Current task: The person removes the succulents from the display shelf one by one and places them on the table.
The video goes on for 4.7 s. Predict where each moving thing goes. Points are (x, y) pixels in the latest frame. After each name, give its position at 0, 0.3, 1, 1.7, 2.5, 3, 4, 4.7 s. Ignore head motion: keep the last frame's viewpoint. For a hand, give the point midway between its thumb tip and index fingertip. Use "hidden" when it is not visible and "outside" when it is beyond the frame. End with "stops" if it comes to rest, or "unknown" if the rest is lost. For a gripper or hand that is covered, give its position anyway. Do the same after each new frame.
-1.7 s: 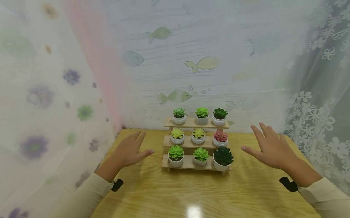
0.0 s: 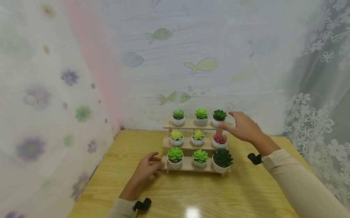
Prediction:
small dark green succulent in round white pot: (219, 117) (219, 117) (219, 118) (219, 116) (217, 117) (211, 127) (186, 162) (172, 179)
right hand: (222, 119) (220, 118) (218, 119) (217, 122) (217, 118) (209, 128) (184, 163) (169, 182)

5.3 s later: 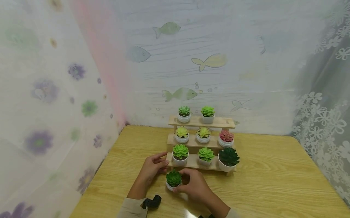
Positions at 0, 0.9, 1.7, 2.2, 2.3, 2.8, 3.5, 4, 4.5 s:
right hand: (173, 183) (171, 181) (172, 179) (171, 179) (171, 178) (177, 176) (186, 158) (194, 137) (198, 122)

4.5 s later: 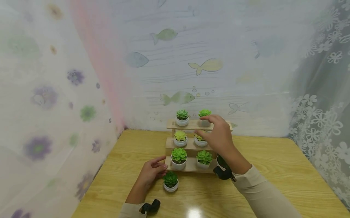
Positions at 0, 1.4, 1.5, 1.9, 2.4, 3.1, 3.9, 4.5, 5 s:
bright green succulent in square white pot: (205, 117) (205, 117) (205, 117) (205, 118) (206, 117) (206, 117) (206, 119) (205, 127) (200, 140)

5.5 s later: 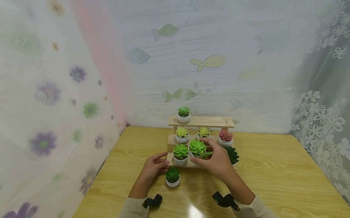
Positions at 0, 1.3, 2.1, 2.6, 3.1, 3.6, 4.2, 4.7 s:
bright green succulent in square white pot: (197, 150) (191, 171) (189, 178) stops
right hand: (193, 148) (188, 169) (188, 176) (189, 179) (188, 181) (187, 180) (187, 180) (189, 178)

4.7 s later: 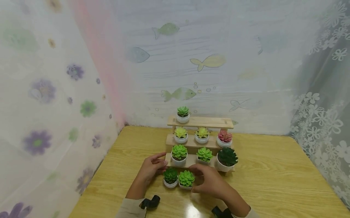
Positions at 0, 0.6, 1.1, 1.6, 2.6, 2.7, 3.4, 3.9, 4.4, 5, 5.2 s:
right hand: (188, 179) (192, 167) (193, 151) (190, 137) (187, 118) (187, 117) (183, 114) (181, 116) (181, 119) (180, 117) (181, 116)

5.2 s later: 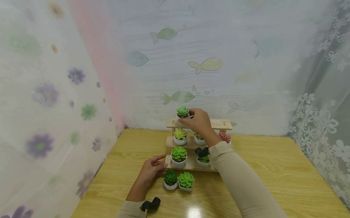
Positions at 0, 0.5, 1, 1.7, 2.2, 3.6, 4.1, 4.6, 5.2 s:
mint green succulent in round white pot: (183, 114) (185, 116) (187, 123) (190, 142) (192, 153) (205, 175) (205, 180) (204, 182) (203, 183)
right hand: (180, 117) (183, 119) (186, 127) (189, 146) (191, 156) (201, 177) (201, 181) (202, 184) (201, 185)

